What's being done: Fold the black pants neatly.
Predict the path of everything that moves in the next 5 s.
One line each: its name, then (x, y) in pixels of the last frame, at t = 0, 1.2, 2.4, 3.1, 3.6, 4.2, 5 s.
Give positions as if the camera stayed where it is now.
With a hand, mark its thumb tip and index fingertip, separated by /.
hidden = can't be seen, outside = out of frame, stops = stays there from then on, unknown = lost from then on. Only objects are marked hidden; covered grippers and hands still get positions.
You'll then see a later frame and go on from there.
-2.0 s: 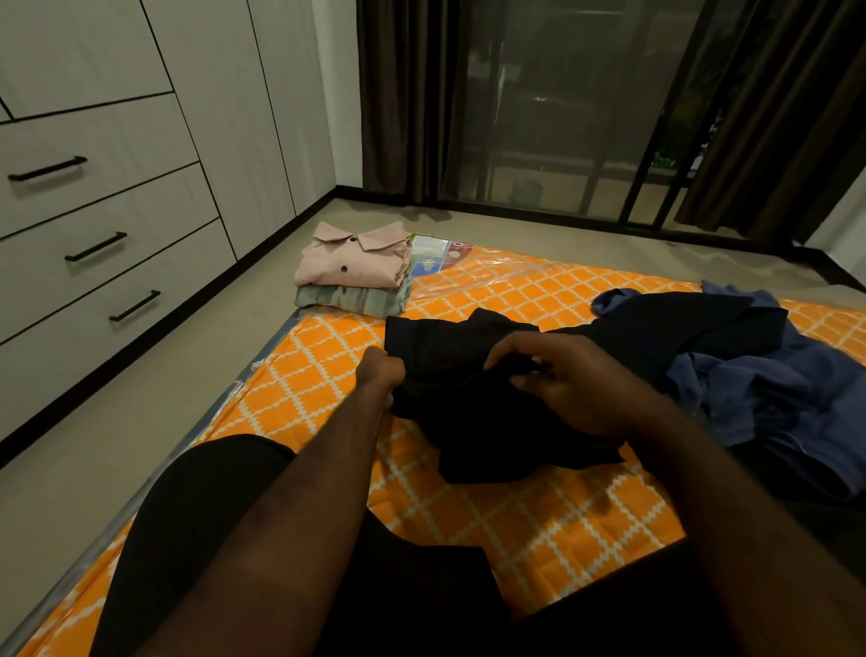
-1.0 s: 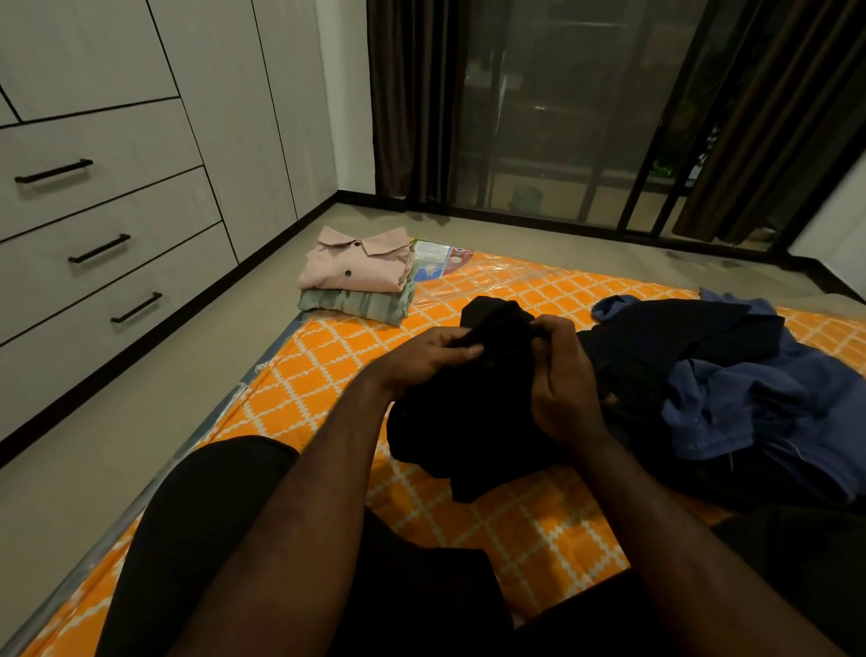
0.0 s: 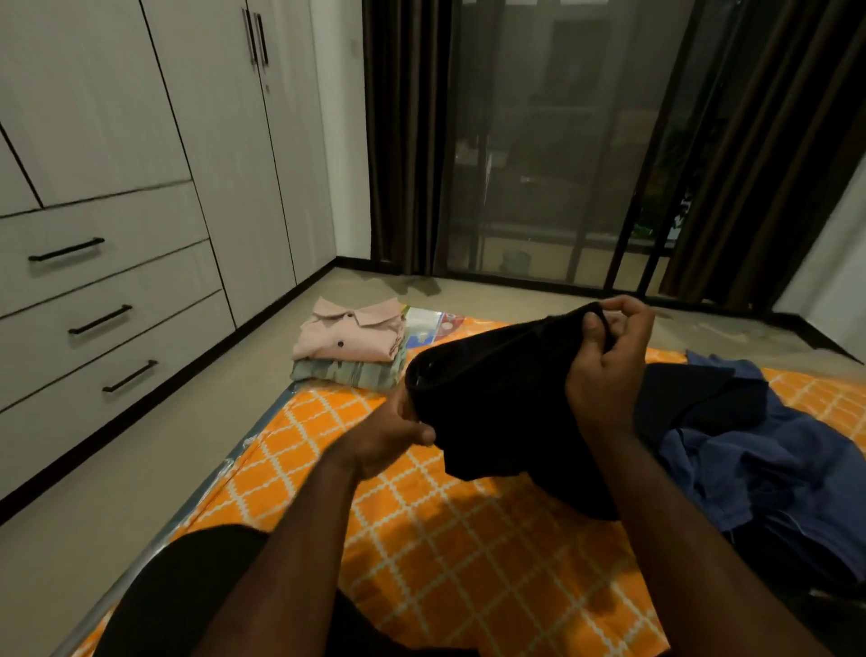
black pants: (514, 400) outside outside (542, 91) (519, 197) (514, 227) (549, 223)
left hand: (449, 425)/(446, 366) outside outside outside outside (473, 8)/(434, 28) (496, 28)/(504, 35)
right hand: (594, 318)/(600, 306) outside outside outside (680, 31)/(606, 65) (586, 20)/outside (640, 5)/(688, 4)

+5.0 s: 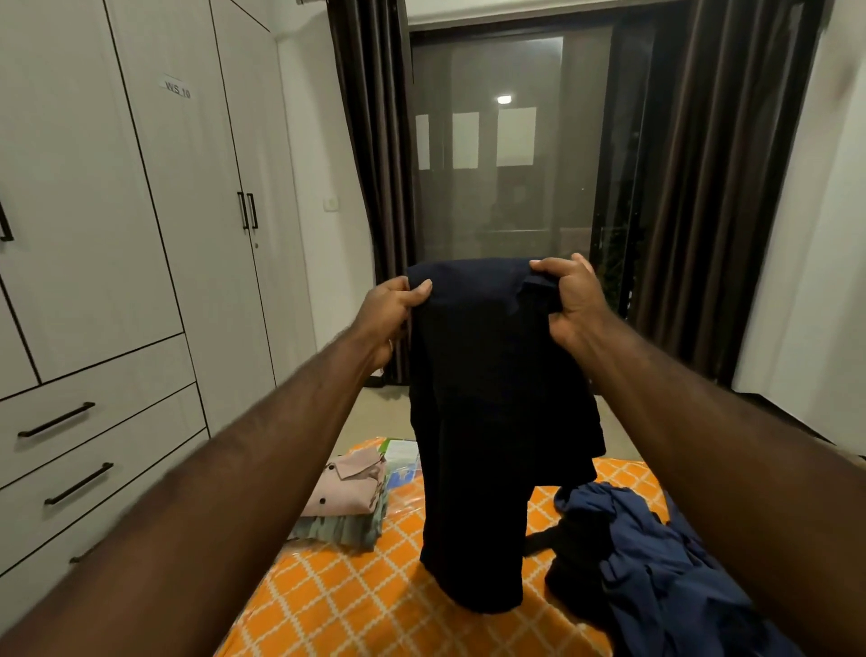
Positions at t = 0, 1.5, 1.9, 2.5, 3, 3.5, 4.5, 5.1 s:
black pants: (487, 413) (458, 476) (478, 457) (475, 450) (477, 423) (481, 381) (457, 596) (461, 589)
left hand: (427, 284)/(434, 286) (472, 296)/(469, 286) (426, 319)/(415, 320) (450, 320)/(430, 300) (435, 310)/(435, 281) (434, 342)/(437, 330) (448, 590)/(441, 539) (443, 597)/(437, 563)
right hand: (524, 267)/(561, 250) (517, 315)/(507, 329) (493, 342)/(507, 338) (501, 324)/(509, 310) (509, 311)/(512, 289) (528, 352)/(524, 345) (456, 587)/(465, 536) (460, 600)/(460, 567)

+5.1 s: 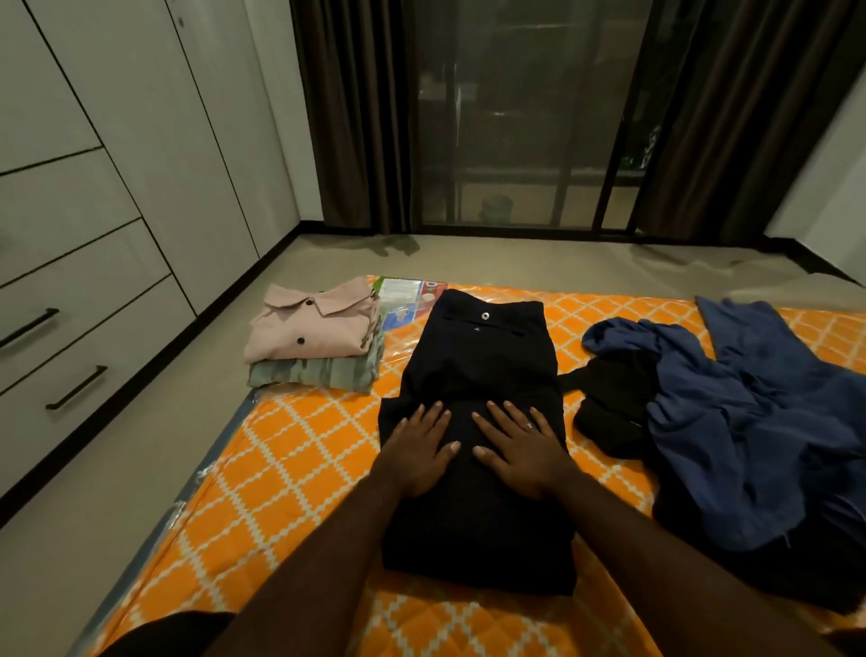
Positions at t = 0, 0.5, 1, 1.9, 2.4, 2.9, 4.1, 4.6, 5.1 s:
black pants: (476, 433) (475, 454) (477, 467) (507, 444) (497, 417) (483, 426) (476, 442) (470, 446) (482, 446)
left hand: (454, 442)/(446, 408) (437, 588)/(432, 474) (413, 564)/(424, 494) (446, 494)/(439, 445) (432, 418)/(430, 412) (426, 403)/(421, 382) (476, 411)/(468, 366) (471, 426)/(462, 391) (438, 397)/(401, 377)
right hand: (477, 446)/(474, 411) (498, 560)/(492, 481) (538, 582)/(499, 506) (576, 419)/(563, 404) (575, 429)/(541, 391) (543, 426)/(535, 418) (485, 407)/(489, 370) (478, 420)/(485, 390) (513, 403)/(543, 380)

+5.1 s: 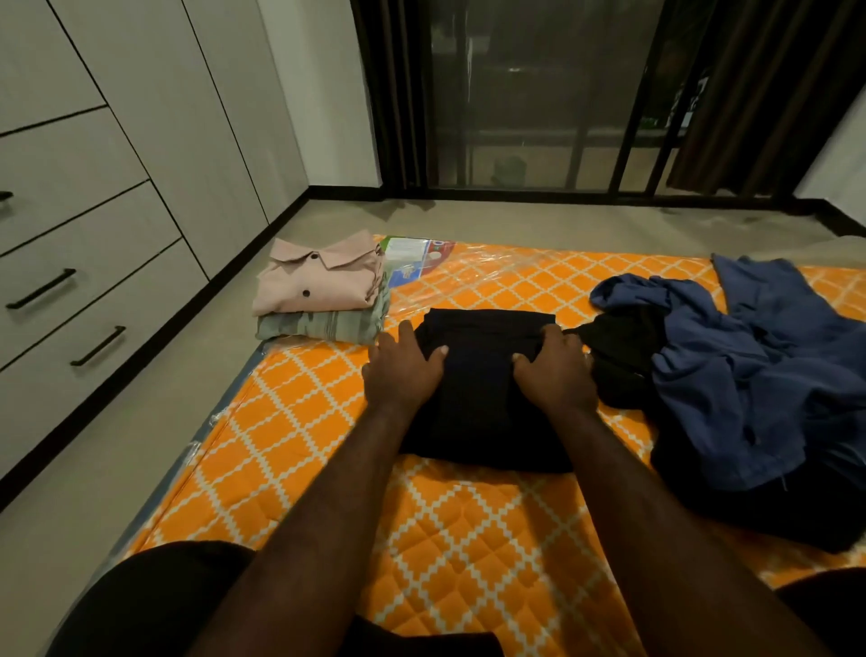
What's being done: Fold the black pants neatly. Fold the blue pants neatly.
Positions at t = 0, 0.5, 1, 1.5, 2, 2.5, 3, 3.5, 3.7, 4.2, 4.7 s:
black pants: (483, 390) (484, 390) (477, 385) (342, 424) (287, 430) (263, 429) stops
blue drawstring pants: (760, 368) (760, 368) (760, 368) (760, 368) (760, 368) (760, 368) (804, 369) (697, 338) (674, 350) (651, 362) (630, 361)
left hand: (441, 346)/(405, 327) (453, 360)/(417, 352) (443, 359)/(416, 346) (303, 367)/(259, 398) (281, 359)/(232, 353) (481, 359)/(469, 343) (616, 396)/(598, 347) (590, 425)/(567, 375) (545, 390)/(533, 370) (493, 344)/(469, 366) (467, 392)/(469, 394)
right hand: (516, 352)/(547, 331) (516, 363)/(536, 384) (520, 364)/(521, 372) (379, 396)/(394, 382) (327, 412)/(340, 396) (440, 421)/(437, 396) (660, 420)/(710, 364) (577, 300)/(547, 312) (521, 308)/(510, 309) (533, 377)/(547, 381) (558, 472)/(567, 455)

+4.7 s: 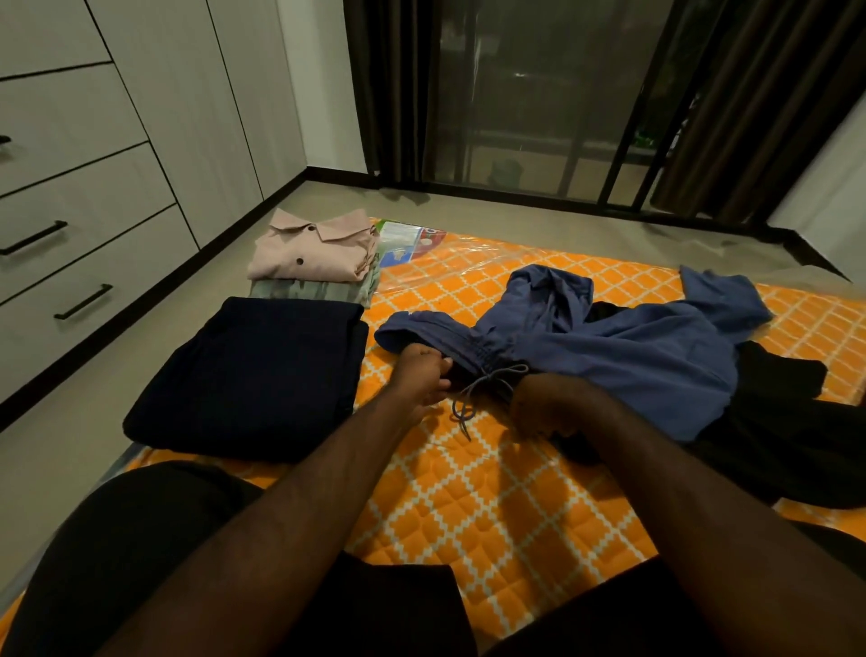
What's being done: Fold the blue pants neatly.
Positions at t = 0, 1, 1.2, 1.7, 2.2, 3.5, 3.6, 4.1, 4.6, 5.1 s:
blue drawstring pants: (595, 352) (593, 342) (582, 343) (571, 341) (564, 342) (566, 335) (565, 335) (554, 324) (558, 338) (561, 305)
left hand: (444, 362)/(446, 362) (467, 338)/(464, 347) (465, 330)/(464, 332) (466, 329)/(462, 338) (474, 338)/(476, 353) (481, 342)/(492, 355) (480, 349)/(488, 362) (460, 319)/(477, 339) (413, 316)/(402, 320) (390, 305)/(367, 300)
right hand: (518, 436)/(529, 423) (501, 433)/(519, 407) (487, 429)/(505, 381) (525, 393)/(531, 381) (524, 393)/(540, 367) (553, 364)/(538, 364) (551, 363)/(536, 366) (570, 342)/(559, 357) (604, 375)/(609, 383) (592, 288)/(640, 272)

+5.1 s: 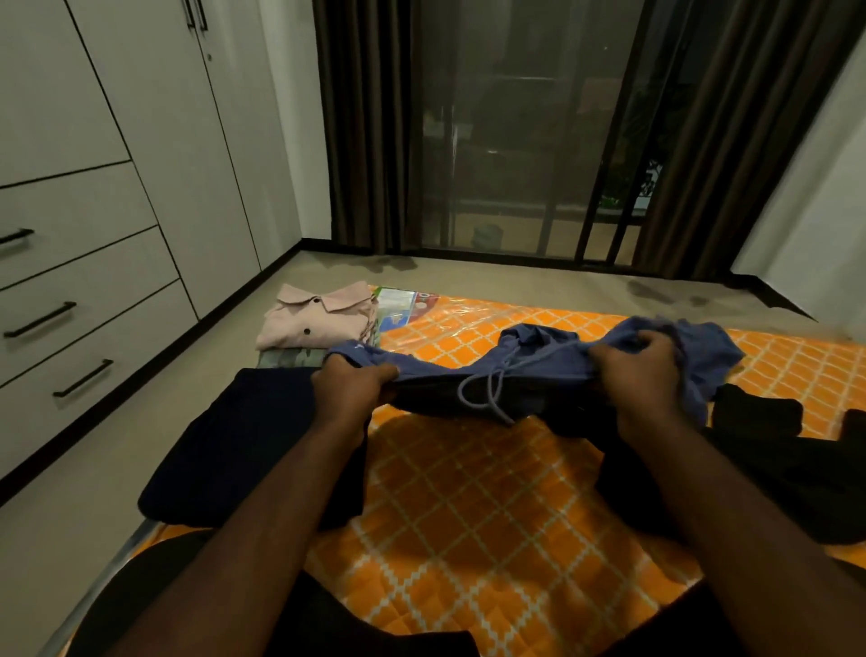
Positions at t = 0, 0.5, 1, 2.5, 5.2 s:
blue drawstring pants: (555, 368) (547, 368) (539, 361) (492, 233) (514, 85)
left hand: (398, 369)/(376, 365) (441, 401)/(439, 380) (454, 397)/(445, 374) (452, 279)/(383, 187) outside
right hand: (580, 346)/(619, 329) (504, 409)/(503, 337) (473, 409)/(473, 344) (514, 111)/(514, 93) unknown

